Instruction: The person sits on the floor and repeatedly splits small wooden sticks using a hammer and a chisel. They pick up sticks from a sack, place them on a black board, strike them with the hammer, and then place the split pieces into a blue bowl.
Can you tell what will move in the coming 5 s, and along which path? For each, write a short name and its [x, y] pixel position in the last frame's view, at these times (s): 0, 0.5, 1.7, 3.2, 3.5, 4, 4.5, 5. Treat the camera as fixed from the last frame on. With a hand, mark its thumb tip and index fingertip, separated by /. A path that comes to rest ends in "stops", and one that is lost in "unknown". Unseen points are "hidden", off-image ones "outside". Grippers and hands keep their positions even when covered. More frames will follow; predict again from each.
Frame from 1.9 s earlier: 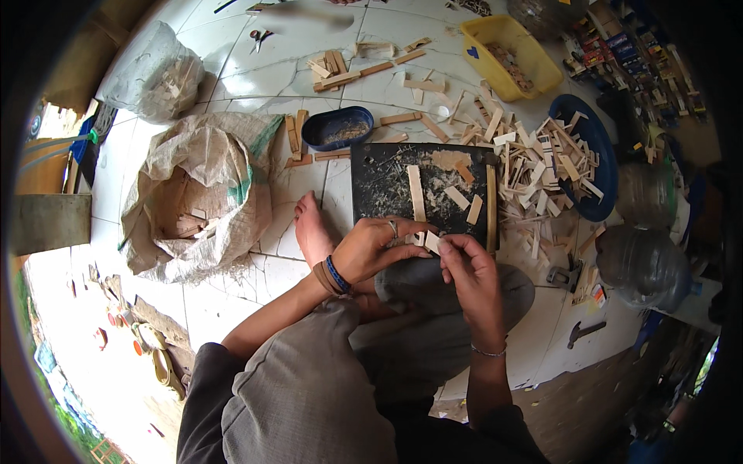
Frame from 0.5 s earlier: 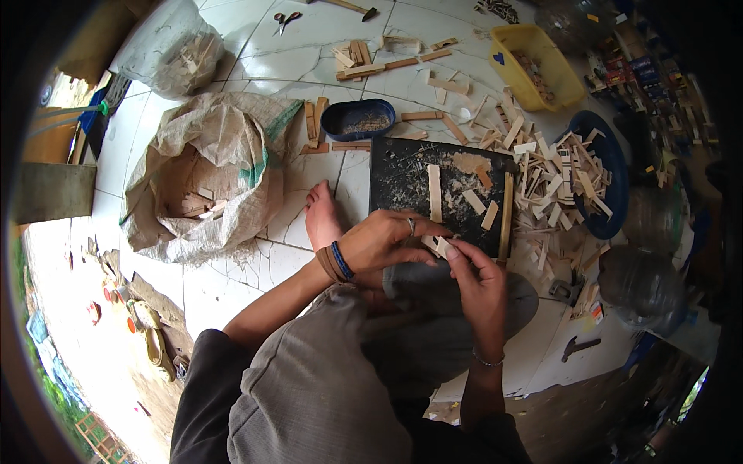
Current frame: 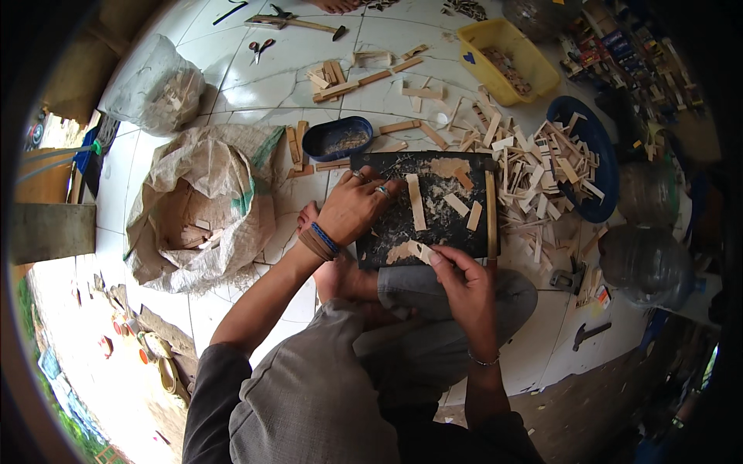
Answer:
left hand: [383, 202]/[401, 184] [394, 200]/[412, 179] [404, 232]/[410, 213] [403, 263]/[407, 254] [408, 257]/[408, 248] [411, 252]/[420, 240] stops

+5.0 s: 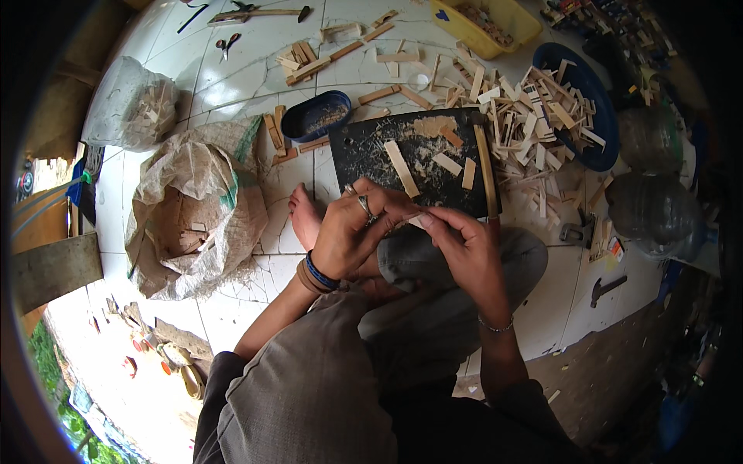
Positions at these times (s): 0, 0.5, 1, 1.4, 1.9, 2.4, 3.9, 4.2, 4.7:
wooden-handled ball-peen hammer: [485, 165] [485, 165] [485, 165] [485, 165] [502, 165] [462, 246] [435, 159] [442, 158] [448, 157]
joined wooden slat piece: [417, 220] [420, 221] [422, 224] [427, 224] [427, 224] [426, 228] [426, 222] [428, 212] [433, 210]
left hand: [397, 220]/[410, 209] [399, 225]/[421, 208] [392, 236]/[421, 220] [406, 222]/[401, 196] [405, 220]/[392, 200] [405, 221]/[394, 197] [408, 223]/[399, 197] [417, 240]/[410, 189] [424, 226]/[425, 199]
right hand: [426, 221]/[425, 215] [428, 218]/[426, 213] [430, 216]/[425, 210] [480, 202]/[501, 189] [516, 218]/[520, 212] [499, 299]/[498, 265] [435, 217]/[438, 228] [446, 210]/[448, 223] [456, 205]/[453, 221]

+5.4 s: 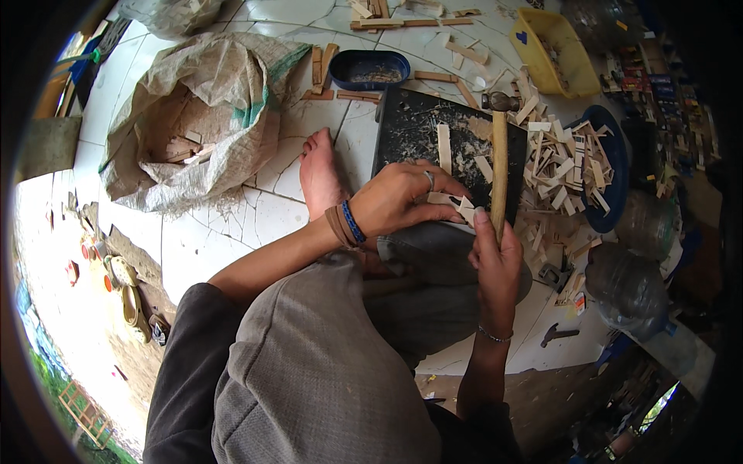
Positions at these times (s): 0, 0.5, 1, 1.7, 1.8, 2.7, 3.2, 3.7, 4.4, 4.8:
wooden-handled ball-peen hammer: [500, 165] [499, 166] [498, 165] [496, 164] [495, 162] [467, 145] [484, 169] [470, 150] [460, 141] [508, 197]
joined wooden slat piece: [462, 206] [462, 207] [462, 207] [460, 208] [460, 209] [443, 204] [451, 184] [443, 172] [444, 170] [462, 191]
right hand: [481, 210]/[475, 228] [481, 210]/[474, 231] [482, 211]/[474, 229] [478, 211]/[467, 222] [476, 210]/[466, 221] [458, 198]/[459, 203] [439, 204]/[447, 194] [440, 197]/[442, 184] [439, 196]/[442, 184] [498, 256]/[524, 229]

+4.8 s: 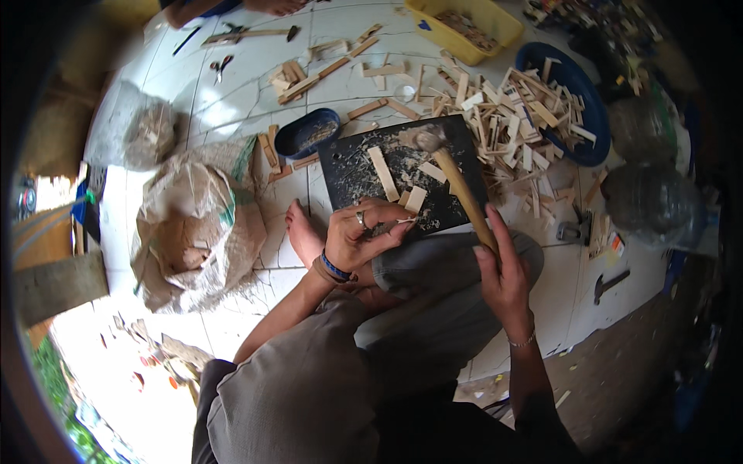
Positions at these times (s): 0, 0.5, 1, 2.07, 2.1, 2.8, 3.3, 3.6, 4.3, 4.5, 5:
wooden-handled ball-peen hammer: [460, 189] [471, 240] [476, 235] [490, 239] [495, 245] [460, 241] [463, 240] [455, 243] [462, 240] [491, 210] [460, 184]
joined wooden slat piece: [413, 205] [420, 198] [420, 198] [423, 203] [423, 204] [420, 198] [420, 200] [423, 198] [423, 196] [414, 190] [419, 214]
left hand: [404, 232]/[405, 216] [412, 232]/[412, 216] [412, 231]/[414, 214] [413, 231]/[402, 191] [414, 231]/[402, 191] [414, 227]/[404, 192] [413, 225]/[404, 193] [409, 225]/[401, 192] [409, 221]/[401, 192] [408, 214]/[403, 194] [409, 218]/[420, 212]
right hand: [476, 248]/[490, 211] [502, 287]/[499, 255] [511, 289]/[508, 258] [512, 295]/[508, 263] [513, 295]/[510, 264] [494, 296]/[489, 260] [502, 294]/[500, 261] [504, 296]/[503, 262] [494, 292]/[493, 262] [497, 263]/[505, 233] [468, 227]/[469, 202]

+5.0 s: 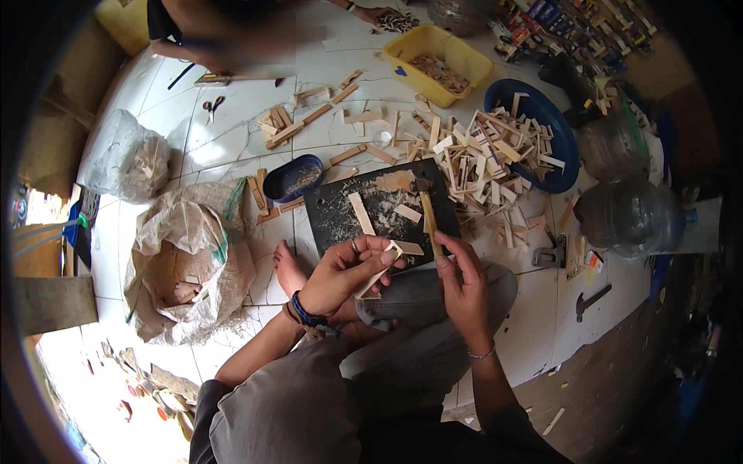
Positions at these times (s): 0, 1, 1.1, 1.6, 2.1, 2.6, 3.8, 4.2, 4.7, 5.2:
wooden-handled ball-peen hammer: [431, 223] [437, 223] [437, 223] [437, 223] [437, 223] [435, 222] [438, 221] [438, 216] [426, 201] [404, 229]
joined wooden slat piece: [395, 252] [394, 270] [394, 271] [395, 276] [529, 127] [518, 131] hidden hidden hidden hidden
left hand: [385, 255]/[396, 251] [388, 274]/[397, 268] [389, 274]/[398, 269] [391, 279]/[400, 270] [397, 297]/[400, 277] [384, 305]/[388, 286] [374, 296]/[372, 282] [351, 302]/[350, 294] [204, 276]/[196, 272] [231, 316]/[226, 306]
right hand: [440, 261]/[440, 238] [410, 276]/[404, 256] [409, 277]/[403, 256] [413, 278]/[408, 260] [540, 153]/[546, 147] [427, 247]/[444, 237] [438, 249]/[451, 247] [434, 232]/[449, 215] [415, 200]/[418, 190] [271, 441]/[229, 414]

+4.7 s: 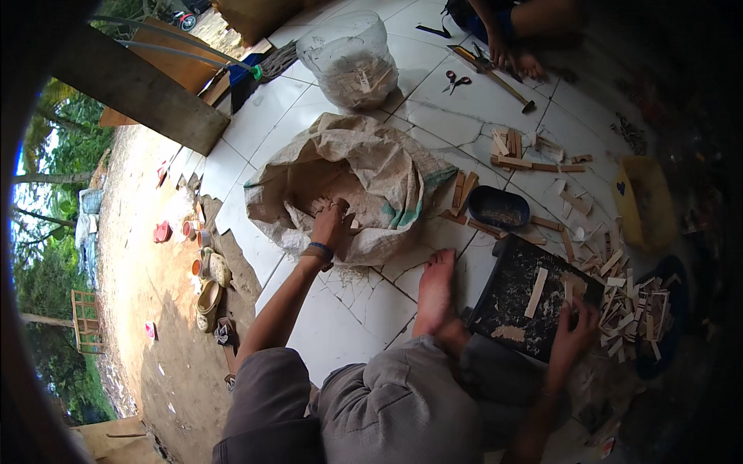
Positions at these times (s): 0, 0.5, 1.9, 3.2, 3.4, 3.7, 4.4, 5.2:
wooden-handled ball-peen hammer: [576, 313] [572, 340] stops
left hand: [355, 212]/[350, 203] [347, 261]/[349, 250] [335, 242]/[338, 229] [323, 242]/[313, 235] [331, 230]/[318, 219] [348, 234]/[332, 219] [353, 240]/[344, 226] [347, 234]/[350, 212]
right hand: [569, 305]/[577, 299] outside/[481, 448] [520, 460]/[535, 448] [501, 383]/[503, 376] [503, 383]/[504, 375] [500, 381]/[501, 374] [500, 377]/[499, 369] [484, 359]/[473, 348]

